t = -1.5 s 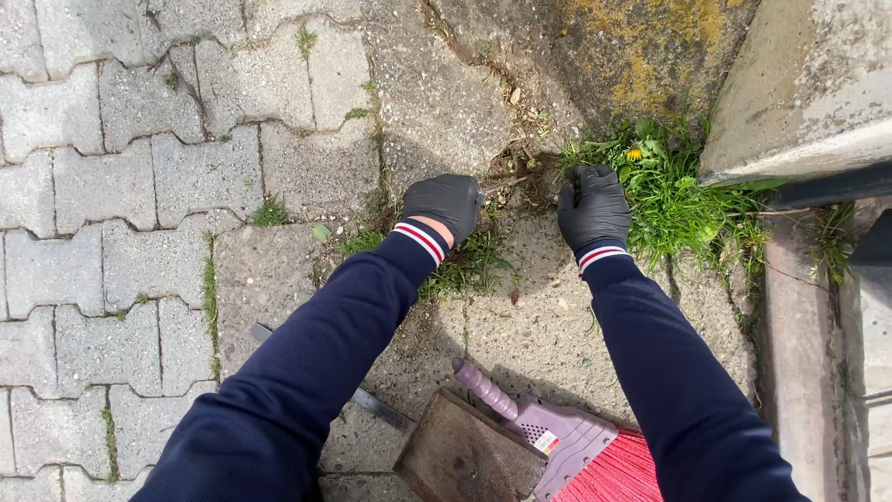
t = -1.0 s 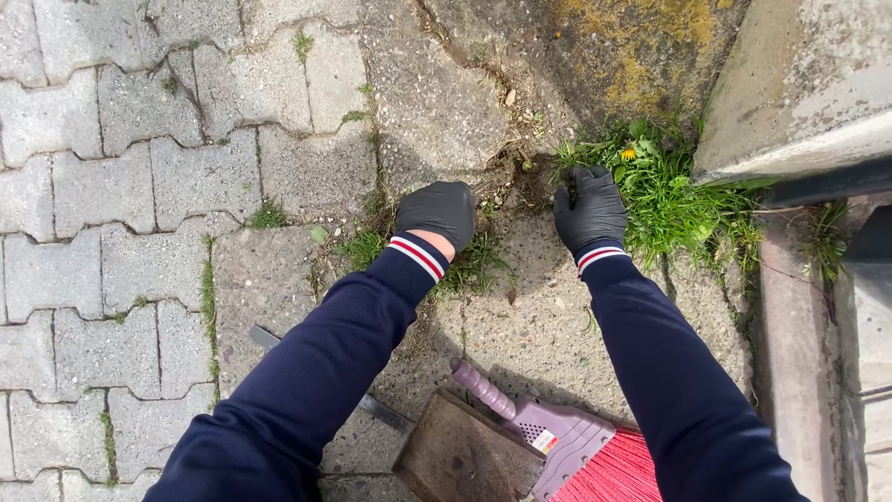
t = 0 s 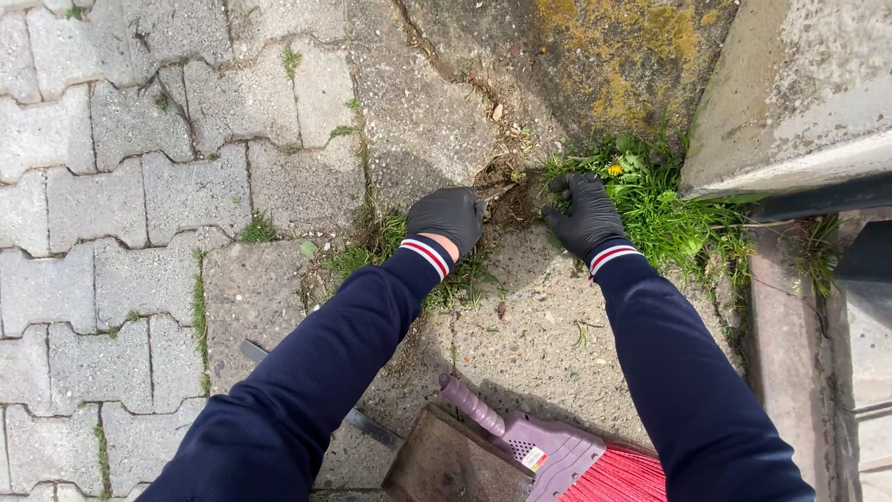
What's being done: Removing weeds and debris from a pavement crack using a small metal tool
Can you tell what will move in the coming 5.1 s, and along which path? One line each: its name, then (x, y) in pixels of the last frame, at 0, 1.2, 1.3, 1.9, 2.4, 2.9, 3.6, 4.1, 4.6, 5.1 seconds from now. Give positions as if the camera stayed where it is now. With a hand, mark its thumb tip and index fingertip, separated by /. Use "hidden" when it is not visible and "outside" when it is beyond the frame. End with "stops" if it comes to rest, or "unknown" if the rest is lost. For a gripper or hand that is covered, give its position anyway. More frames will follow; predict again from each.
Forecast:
small metal knife: (491, 199) hidden hidden (495, 200) (488, 207) (491, 208) (484, 198) (484, 196) (485, 194) (498, 179)
small weed tuft with roots: (555, 173) (555, 177) (555, 180) (557, 177) (554, 176) (554, 176) (552, 175) (525, 172) (530, 173) (532, 175)
left hand: (480, 207)/(467, 212) (532, 160)/(515, 160) (543, 154)/(526, 152) (484, 210)/(475, 205) (472, 227)/(461, 217) (482, 224)/(473, 220) (471, 220)/(464, 205) (470, 219)/(466, 204) (464, 207)/(458, 216) (479, 182)/(472, 190)
right hand: (551, 210)/(556, 190) (542, 219)/(553, 192) (542, 219)/(553, 192) (545, 217)/(556, 193) (544, 213)/(553, 190) (547, 213)/(555, 191) (537, 204)/(553, 189) (517, 189)/(522, 176) (537, 188)/(534, 185) (536, 190)/(533, 186)

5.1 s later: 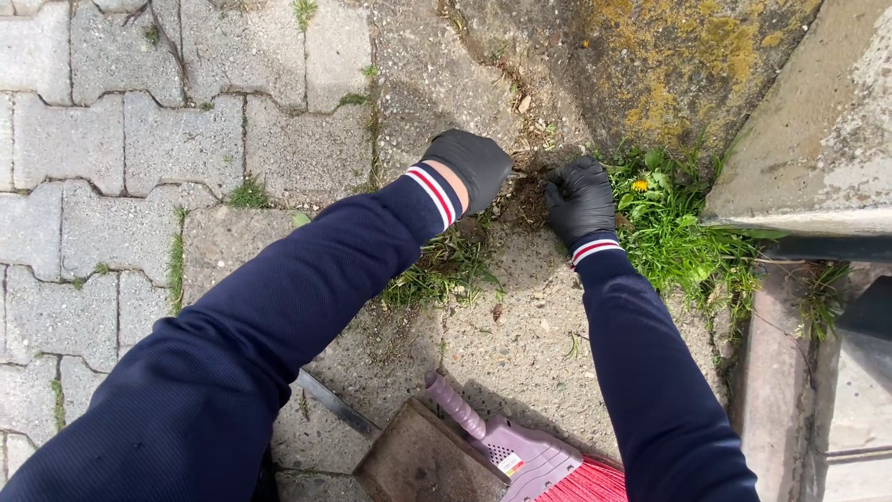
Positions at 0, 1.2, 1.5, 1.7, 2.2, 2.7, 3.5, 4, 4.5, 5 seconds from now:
small metal knife: (519, 173) (517, 197) (517, 202) (514, 207) (479, 200) (426, 199) (508, 188) (531, 219) (392, 172) (418, 197)
small weed tuft with roots: (552, 173) (554, 172) (552, 170) (553, 171) (550, 171) (542, 174) (551, 176) (552, 177) (450, 264) hidden
left hand: (498, 173)/(489, 180) (507, 173)/(491, 179) (516, 234)/(498, 231) (511, 235)/(495, 230) (460, 223)/(449, 219) (412, 226)/(401, 220) (490, 196)/(476, 202) (516, 229)/(497, 240) (375, 197)/(365, 186) (399, 222)/(389, 215)
right hand: (553, 189)/(551, 184) (553, 187)/(552, 183) (553, 184)/(552, 179) (553, 183)/(552, 180) (553, 185)/(555, 180) (537, 184)/(552, 180) (550, 186)/(556, 187) (549, 186)/(552, 182) (464, 271)/(454, 251) (481, 238)/(485, 207)

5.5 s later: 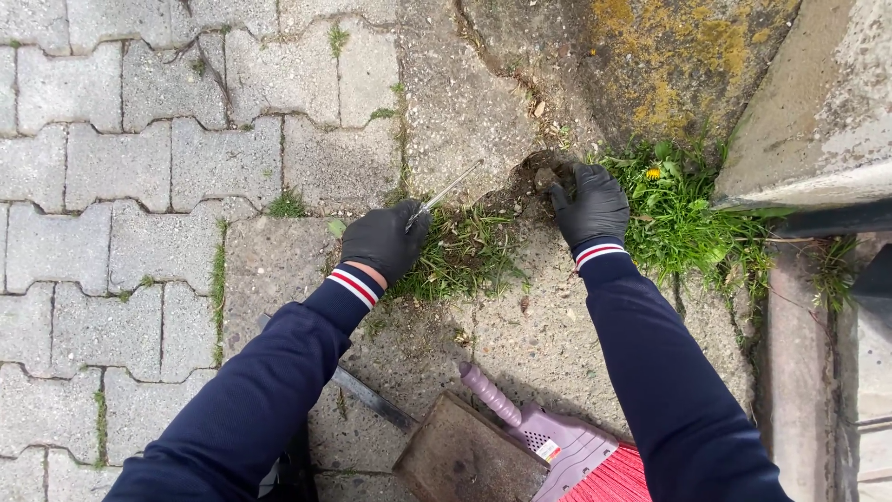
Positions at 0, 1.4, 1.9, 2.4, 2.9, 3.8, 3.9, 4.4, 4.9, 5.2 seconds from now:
small metal knife: (442, 194) (456, 218) (449, 213) (325, 304) (401, 268) (371, 231) (373, 230) (340, 197) hidden hidden
left hand: (425, 218)/(416, 212) (439, 243)/(431, 238) (424, 227)/(416, 220) (290, 333)/(291, 320) (378, 290)/(382, 284) (354, 246)/(358, 244) (354, 246)/(357, 243) (325, 217)/(332, 198) (362, 242)/(371, 220) (372, 269)/(375, 248)
right hand: (557, 189)/(571, 173) (474, 255)/(493, 215) (474, 230)/(482, 229) (479, 234)/(486, 221) (458, 273)/(465, 256) (470, 216)/(481, 223) (474, 216)/(481, 224) (361, 245)/(379, 208) (377, 247)/(380, 210) (381, 254)/(383, 223)

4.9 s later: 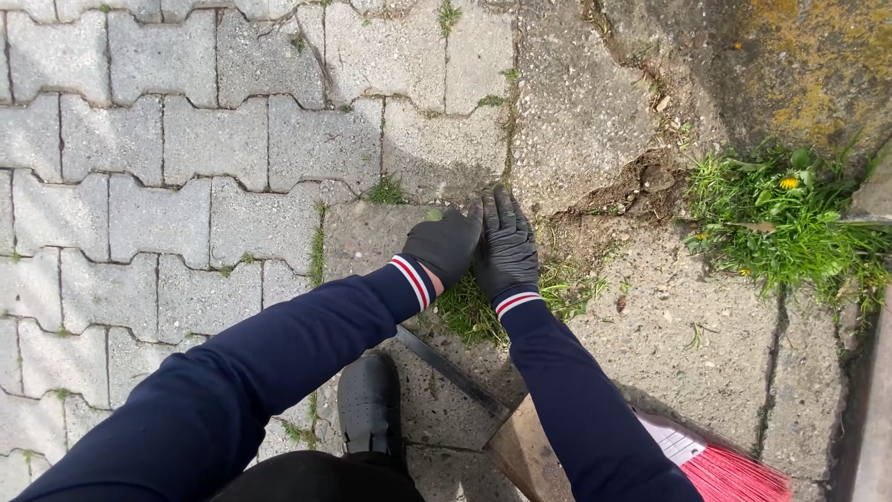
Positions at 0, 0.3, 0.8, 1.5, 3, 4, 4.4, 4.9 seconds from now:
small metal knife: hidden hidden hidden hidden (458, 197) (443, 205) (436, 187) (459, 153)
left hand: (469, 235)/(474, 212) (465, 259)/(469, 238) (460, 289)/(464, 268) (451, 265)/(456, 249) (425, 235)/(432, 219) (413, 239)/(424, 223) (409, 224)/(418, 207) (440, 182)/(445, 164)
right hand: (475, 239)/(482, 202) (476, 245)/(480, 213) (472, 267)/(476, 250) (463, 245)/(469, 233) (495, 218)/(495, 214) (503, 187)/(507, 185) (496, 194)/(503, 190) (474, 226)/(496, 231)

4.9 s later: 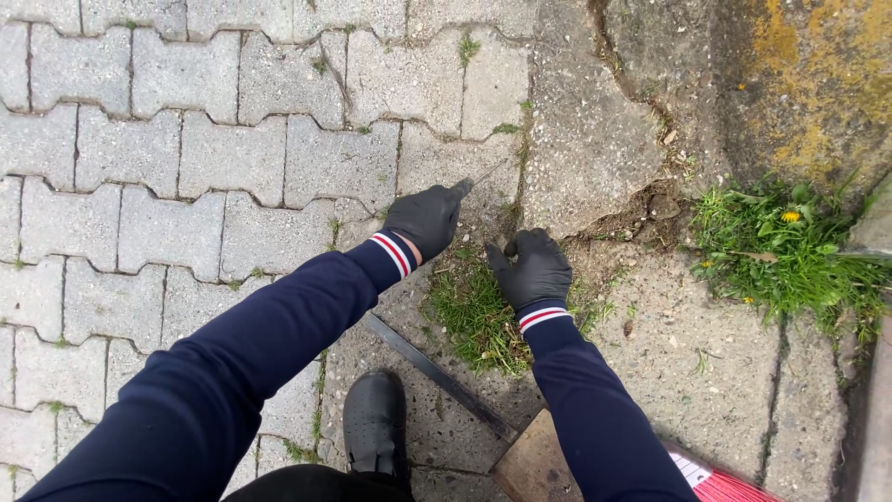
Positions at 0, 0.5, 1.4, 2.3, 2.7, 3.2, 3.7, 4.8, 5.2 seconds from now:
small metal knife: (478, 179) (498, 174) (490, 197) (482, 236) (491, 174) (482, 234) (480, 238) (507, 127) (476, 137)
left hand: (459, 206)/(463, 189) (501, 204)/(498, 191) (486, 228)/(487, 215) (479, 261)/(477, 248) (488, 200)/(490, 183) (477, 248)/(477, 232) (480, 263)/(478, 248) (468, 139)/(497, 134) (435, 163)/(464, 140)
right hand: (489, 249)/(510, 255) (495, 207)/(500, 163) (485, 235)/(494, 195) (474, 261)/(486, 231) (485, 200)/(494, 166) (472, 249)/(483, 216) (469, 265)/(485, 236) (506, 221)/(567, 161) (511, 221)/(564, 162)

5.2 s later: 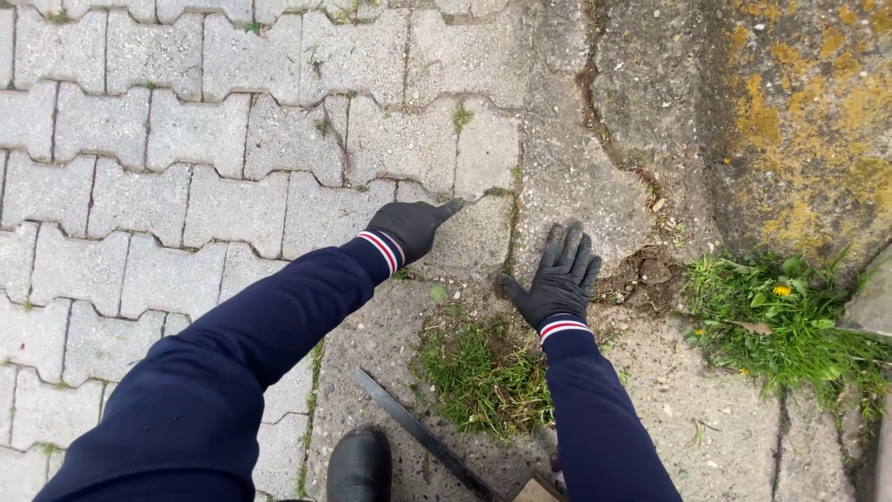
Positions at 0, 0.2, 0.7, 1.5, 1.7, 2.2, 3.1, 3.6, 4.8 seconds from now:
small metal knife: (470, 201) (499, 193) (481, 196) (492, 195) (465, 201) (521, 172) (512, 195) (517, 183) (548, 172)
left hand: (429, 225)/(458, 203) (451, 217)/(491, 193) (448, 213)/(472, 196) (448, 213)/(477, 198) (431, 227)/(454, 207) (503, 187)/(501, 183) (482, 187)/(488, 189) (491, 188)/(493, 183) (513, 175)/(520, 168)

